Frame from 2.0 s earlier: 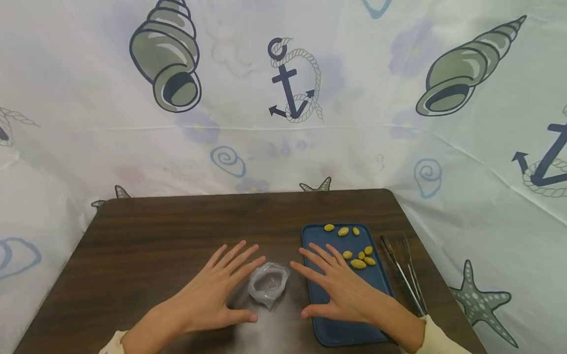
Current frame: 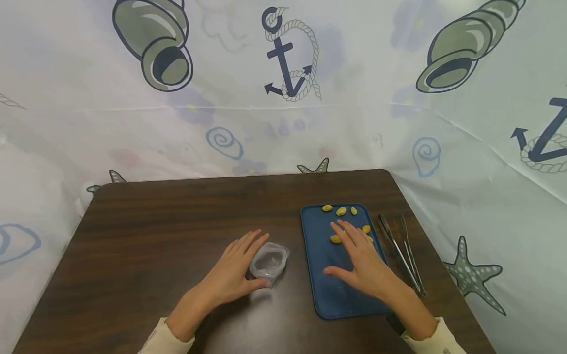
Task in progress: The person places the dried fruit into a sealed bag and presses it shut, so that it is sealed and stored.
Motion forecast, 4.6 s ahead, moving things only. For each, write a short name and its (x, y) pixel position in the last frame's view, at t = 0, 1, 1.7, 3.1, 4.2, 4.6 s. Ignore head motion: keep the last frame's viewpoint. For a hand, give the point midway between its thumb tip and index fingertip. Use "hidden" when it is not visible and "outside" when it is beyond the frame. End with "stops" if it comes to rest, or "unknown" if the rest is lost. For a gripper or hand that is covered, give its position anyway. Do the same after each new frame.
metal tongs: (403, 254) (403, 254) (403, 254) (406, 240) (411, 246) (413, 252)
right hand: (321, 248) (358, 234) (375, 234) (396, 240) (395, 241) (392, 244)

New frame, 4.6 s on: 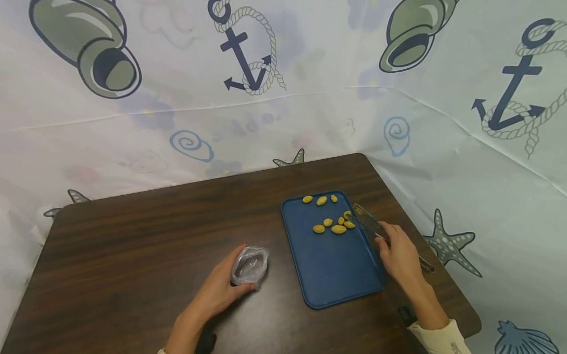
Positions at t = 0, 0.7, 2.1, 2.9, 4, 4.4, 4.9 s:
metal tongs: (386, 236) (381, 244) (367, 247) (355, 255) (330, 261) (318, 263) (308, 267)
large yellow dried fruit: (338, 229) (338, 229) (330, 228) (317, 231) (296, 242) (286, 246) (276, 251)
right hand: (371, 229) (363, 237) (352, 239) (343, 244) (323, 253) (313, 255) (302, 259)

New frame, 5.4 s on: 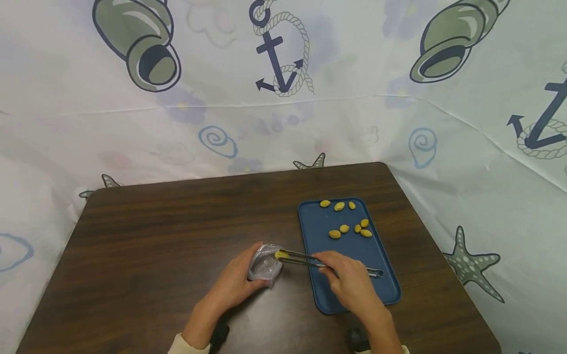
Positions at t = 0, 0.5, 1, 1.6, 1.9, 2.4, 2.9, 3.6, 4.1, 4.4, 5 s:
metal tongs: (330, 265) (322, 265) (315, 266) (319, 264) (335, 263) (361, 258) (367, 258) (371, 255) (372, 257) (375, 257) (378, 256)
large yellow dried fruit: (281, 255) (274, 256) (267, 257) stops
right hand: (308, 263) (301, 264) (295, 264) (298, 262) (314, 258) (340, 251) (347, 250) (352, 247) stops

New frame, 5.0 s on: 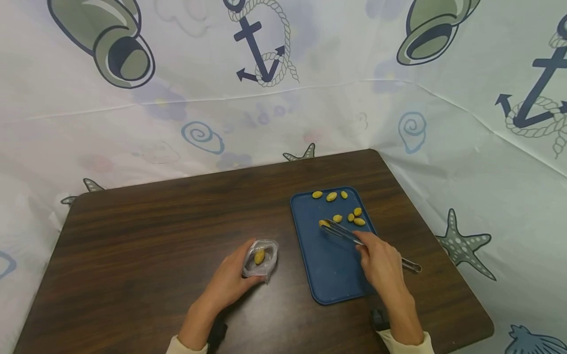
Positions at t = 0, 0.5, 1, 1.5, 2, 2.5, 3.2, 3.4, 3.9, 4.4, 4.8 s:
metal tongs: (370, 246) (361, 245) (350, 247) (342, 251) (331, 254) (319, 258) (325, 254) (334, 251) (346, 248) (357, 245) (364, 245)
oval yellow dried fruit: (324, 223) (312, 224) (299, 231) (290, 238) (280, 242) (268, 251) (268, 257) stops
right hand: (347, 239) (338, 240) (327, 243) (319, 248) (309, 252) (297, 258) (304, 249) (313, 245) (326, 240) (338, 236) (347, 234)

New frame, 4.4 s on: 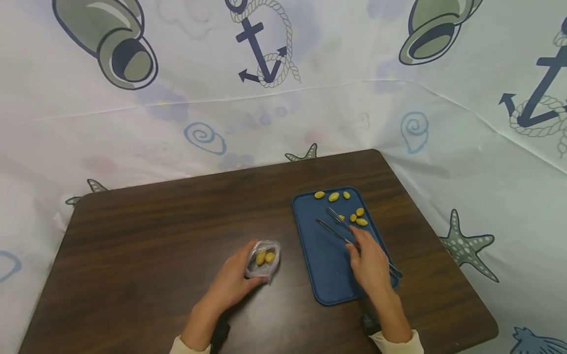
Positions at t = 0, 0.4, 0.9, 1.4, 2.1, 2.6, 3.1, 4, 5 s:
metal tongs: (359, 245) (366, 245) (371, 246) (372, 250) (371, 247) (369, 247) (367, 247) (359, 247) (351, 250)
small yellow dried fruit: (340, 218) (340, 218) (340, 218) (343, 217) (338, 213) (331, 214) (327, 214) (314, 221) (304, 227)
right hand: (340, 236) (348, 234) (352, 234) (354, 235) (351, 234) (348, 236) (346, 236) (336, 240) (328, 244)

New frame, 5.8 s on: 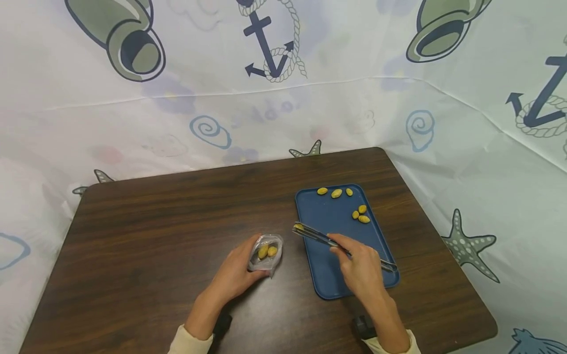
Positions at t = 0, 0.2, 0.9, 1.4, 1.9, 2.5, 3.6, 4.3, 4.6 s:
metal tongs: (345, 248) (341, 247) (336, 247) (327, 250) (321, 250) (316, 251) (344, 246) (356, 245) (363, 244)
small yellow dried fruit: (299, 228) (295, 229) (289, 231) (279, 236) (274, 238) hidden (256, 259) stops
right hand: (322, 241) (319, 242) (312, 244) (304, 247) (299, 248) (295, 249) (324, 239) (336, 237) (343, 236)

